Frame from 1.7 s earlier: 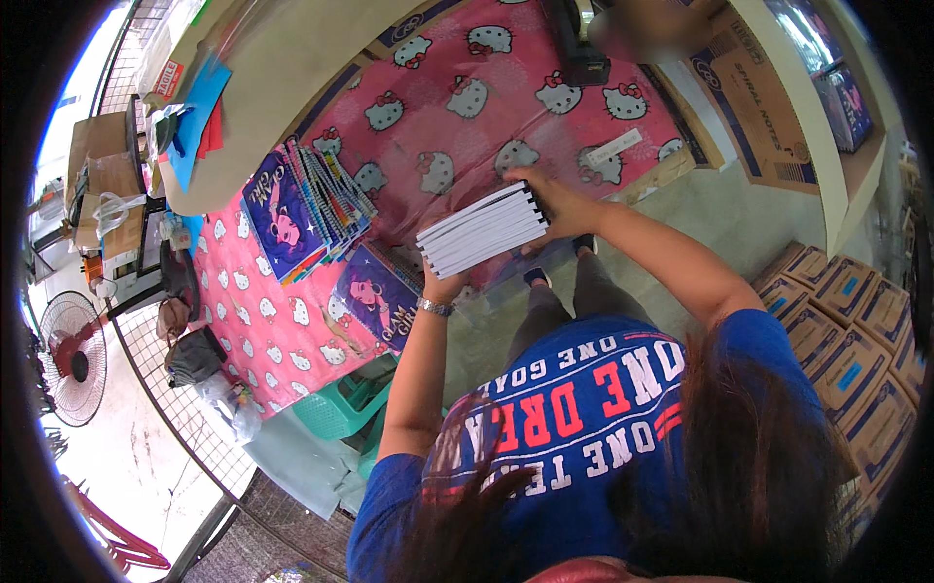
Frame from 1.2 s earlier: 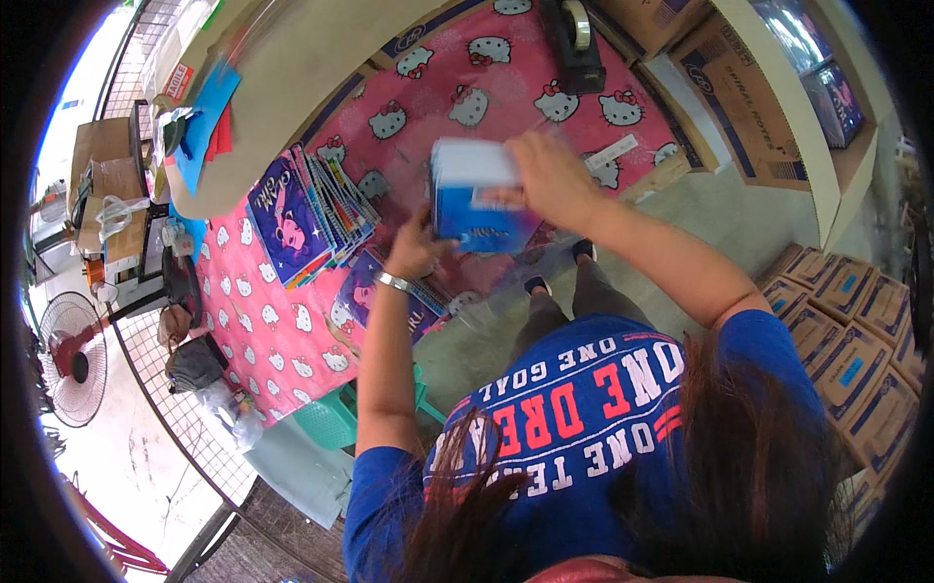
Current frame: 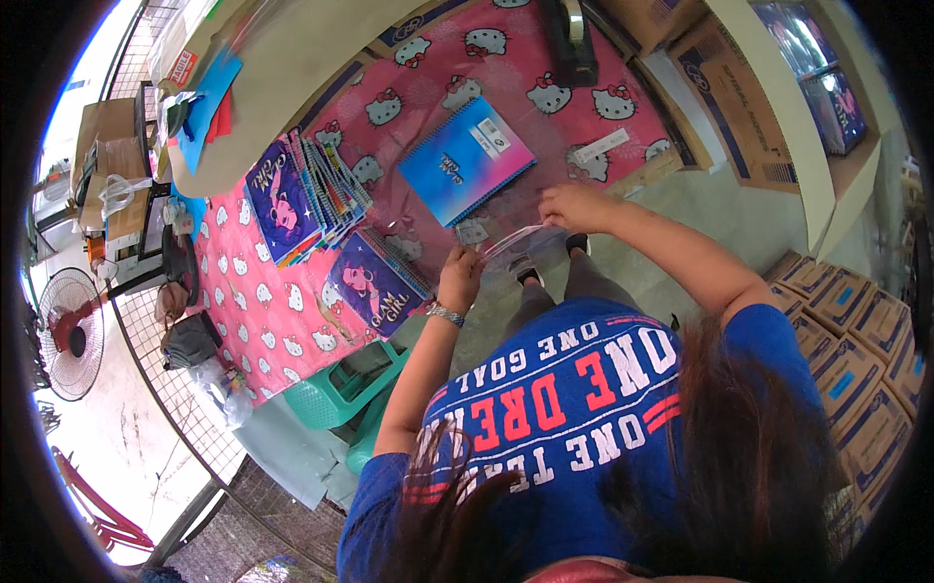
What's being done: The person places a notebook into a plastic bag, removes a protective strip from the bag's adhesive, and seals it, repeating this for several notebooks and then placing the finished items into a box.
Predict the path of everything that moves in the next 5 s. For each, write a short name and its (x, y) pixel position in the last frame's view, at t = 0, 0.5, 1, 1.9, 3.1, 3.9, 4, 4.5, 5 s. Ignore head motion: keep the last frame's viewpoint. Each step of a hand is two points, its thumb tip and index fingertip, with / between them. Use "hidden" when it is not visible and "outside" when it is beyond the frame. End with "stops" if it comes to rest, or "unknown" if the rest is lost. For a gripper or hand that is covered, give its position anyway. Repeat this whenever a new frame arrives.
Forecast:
clear plastic wrapping sheet: (496, 211) (469, 194) (468, 181) (454, 158) (442, 142) (458, 146) (469, 156) (463, 151) (470, 147)
left hand: (484, 265)/(478, 258) (371, 251)/(380, 249) (507, 258)/(492, 225) (512, 221)/(480, 186) (491, 212)/(478, 187) (367, 82)/(366, 83) (427, 147)/(430, 127) (459, 187)/(437, 154) (451, 180)/(446, 174)
right hand: (549, 225)/(545, 216) (529, 118)/(523, 119) (523, 126)/(525, 122) (431, 122)/(429, 119) (426, 92)/(415, 88) (469, 175)/(457, 157) (469, 177)/(458, 159) (467, 165)/(458, 154) (470, 237)/(461, 190)

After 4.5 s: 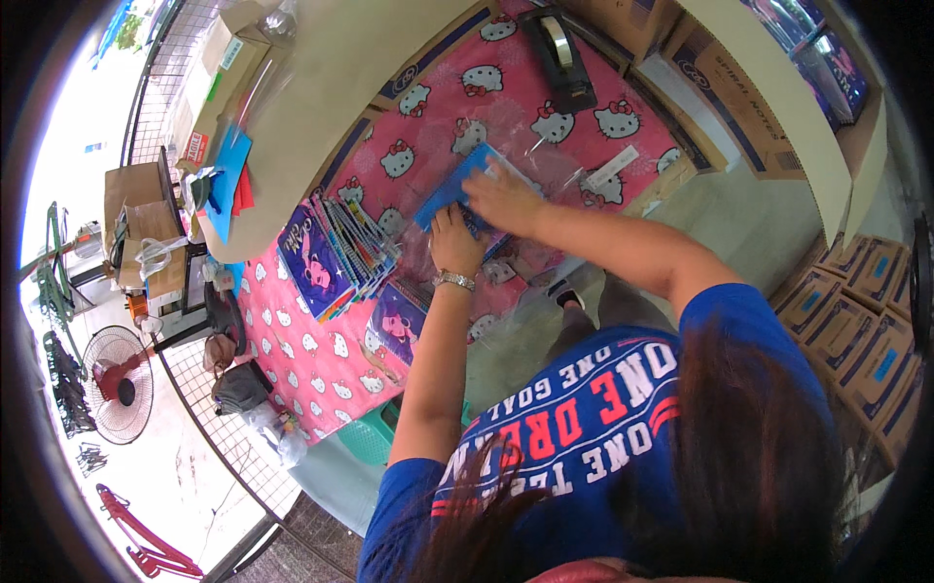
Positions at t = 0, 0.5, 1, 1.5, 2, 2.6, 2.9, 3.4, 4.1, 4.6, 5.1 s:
stack of spiral notebooks: (476, 194) (476, 194) (476, 194) (476, 194) (476, 194) (442, 252) (438, 262) (464, 255) (470, 258) (460, 255) (470, 249)
clear plastic wrapping sheet: (476, 197) (481, 193) (486, 194) (480, 203) (478, 206) (456, 245) (430, 253) (461, 248) (465, 249) (458, 251) (467, 246)
left hand: (481, 227)/(456, 198) (473, 221)/(468, 215) (486, 222)/(469, 207) (508, 243)/(471, 214) (513, 241)/(490, 213) (470, 295)/(430, 286) (451, 294)/(405, 279) (412, 270)/(429, 234) (452, 256)/(440, 238) (451, 273)/(439, 247) (443, 255)/(432, 241)
right hand: (485, 206)/(475, 196) (498, 275)/(484, 230) (578, 76)/(585, 82) (538, 127)/(535, 125) (508, 206)/(506, 191) (414, 152)/(420, 205) (491, 257)/(477, 215) (492, 239)/(460, 211) (479, 244)/(462, 227) (476, 260)/(487, 243) (583, 74)/(584, 80)

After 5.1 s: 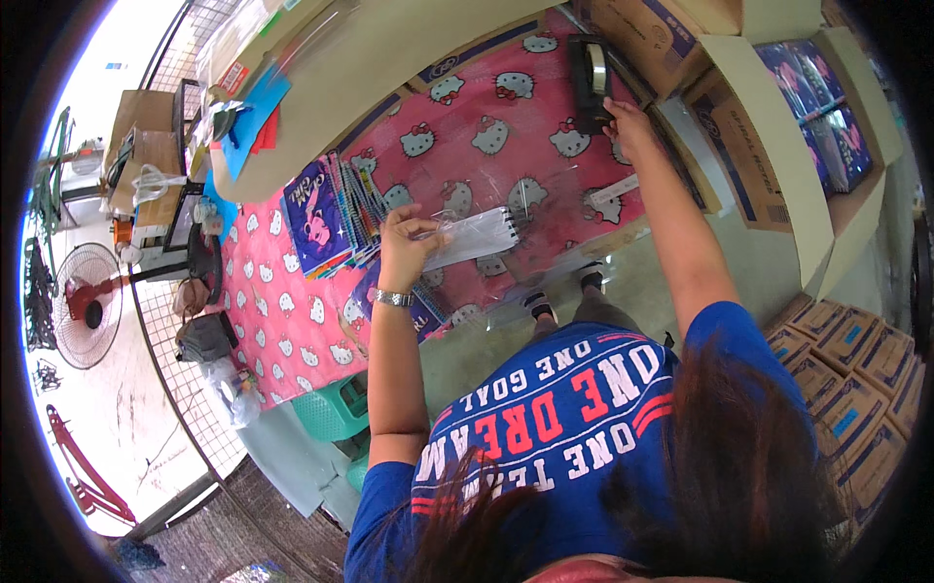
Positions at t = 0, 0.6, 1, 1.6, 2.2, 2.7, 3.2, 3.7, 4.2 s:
stack of spiral notebooks: (471, 238) (472, 239) (476, 234) (474, 236) (491, 242) (491, 242) (496, 239) (496, 252) (501, 237)
clear plastic wrapping sheet: (468, 235) (469, 236) (473, 233) (456, 226) (488, 230) (485, 230) (488, 226) (494, 248) (494, 231)
left hand: (444, 239)/(436, 224) (443, 228)/(437, 215) (434, 221)/(425, 208) (456, 272)/(433, 235) (410, 244)/(422, 229) (435, 222)/(431, 221) (458, 238)/(467, 221) (472, 284)/(464, 242) (474, 248)/(461, 227)
right hand: (604, 102)/(603, 107) (466, 161)/(469, 161) (484, 214)/(492, 193) (550, 250)/(511, 193) (549, 200)/(529, 173) (520, 227)/(502, 169) (508, 227)/(493, 208) (535, 260)/(525, 235) (500, 203)/(502, 201)

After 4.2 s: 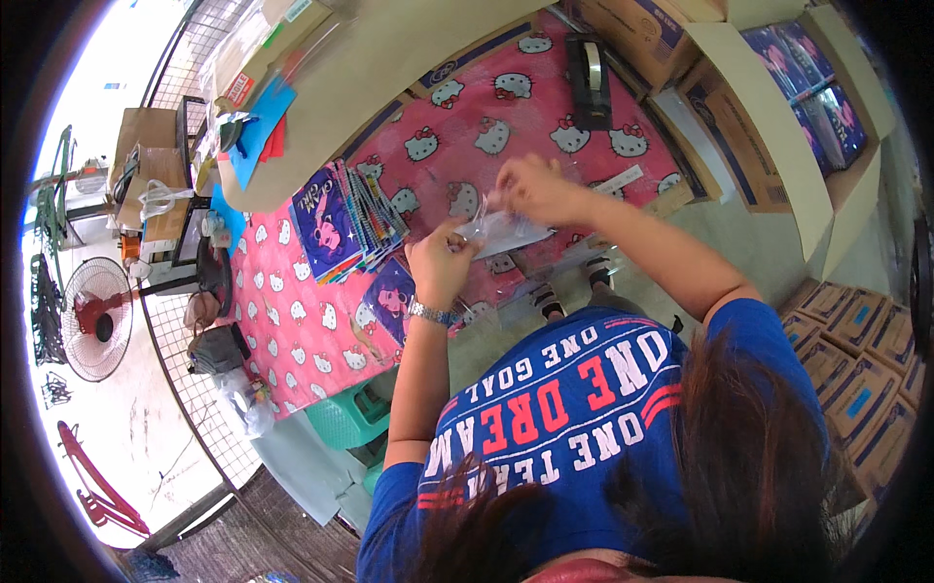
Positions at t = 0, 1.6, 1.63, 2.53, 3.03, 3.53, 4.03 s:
stack of spiral notebooks: (506, 232) (498, 195) (505, 177) (836, 142) (825, 131) stops
clear plastic wrapping sheet: (499, 227) (497, 193) (503, 175) (835, 141) hidden hidden hidden
stack of spiral notebooks: (327, 222) (327, 222) (327, 222) (327, 222) (327, 222) (340, 222) (468, 253)
left hand: (480, 245)/(467, 225) (380, 197)/(452, 183) (373, 195)/(450, 176) (374, 313)/(367, 312) (284, 249)/(305, 244) (320, 242)/(331, 238) (395, 273)/(419, 236)
right hand: (504, 199)/(506, 197) (543, 233)/(540, 176) (557, 222)/(561, 157) (805, 129)/(812, 140) (411, 219)/(409, 186) (380, 240)/(379, 207) (518, 260)/(492, 217)

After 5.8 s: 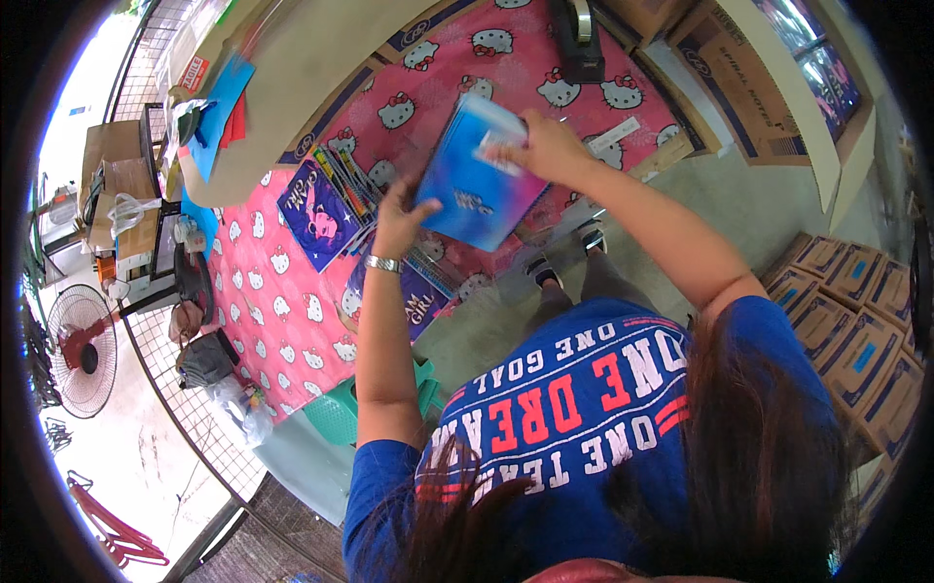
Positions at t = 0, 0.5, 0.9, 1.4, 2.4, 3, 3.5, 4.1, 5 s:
clear plastic wrapping sheet: (504, 240) (504, 240) (503, 226) (510, 226) (489, 189) (485, 185) (484, 184) (466, 175) (452, 154)
left hand: (441, 205)/(423, 177) (499, 281)/(501, 270) (495, 263)/(488, 261) (485, 259)/(482, 253) (421, 229)/(403, 218) (403, 194)/(441, 199) (402, 224)/(411, 234) (541, 231)/(512, 193) (482, 196)/(472, 171)
right hand: (489, 162)/(523, 134) (493, 143)/(525, 155) (520, 189)/(533, 159) (533, 241)/(528, 231) (547, 126)/(541, 124) (540, 139)/(536, 143) (551, 126)/(548, 127) (473, 135)/(463, 115) (479, 140)/(459, 130)

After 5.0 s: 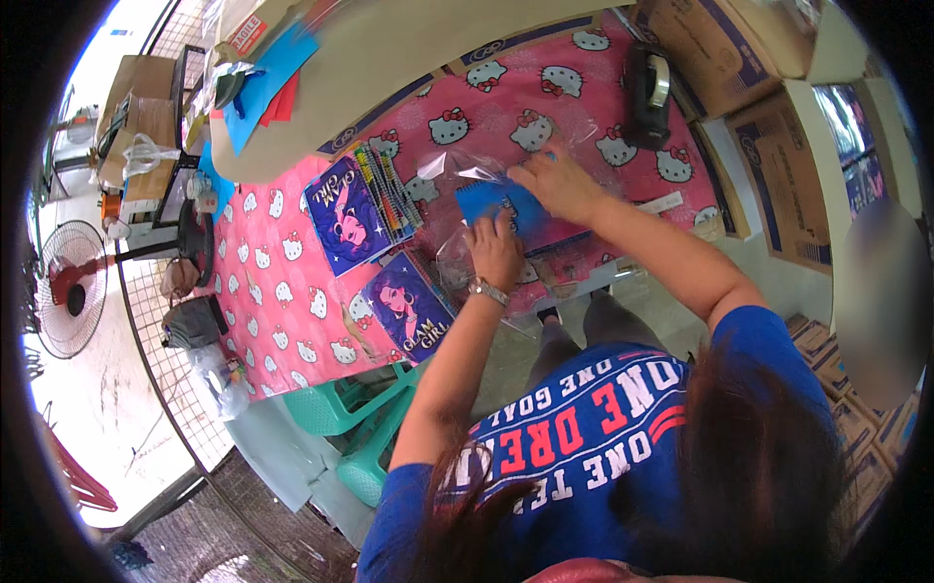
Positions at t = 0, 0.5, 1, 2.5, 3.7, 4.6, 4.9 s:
stack of spiral notebooks: (521, 213) (521, 213) (521, 213) (521, 213) (521, 213) (550, 241) (559, 253)
clear plastic wrapping sheet: (511, 201) (517, 208) (527, 203) (519, 211) (533, 233) (550, 233) (565, 254)
left hand: (516, 235)/(513, 209) (477, 239)/(474, 204) (509, 215)/(506, 194) (531, 255)/(515, 212) (446, 173)/(479, 210) (530, 229)/(523, 210) (538, 281)/(536, 257)
right hand: (529, 182)/(512, 167) (532, 213)/(523, 199) (562, 255)/(564, 235) (627, 157)/(626, 161) (621, 212)/(592, 218) (571, 228)/(567, 212) (603, 283)/(602, 258)

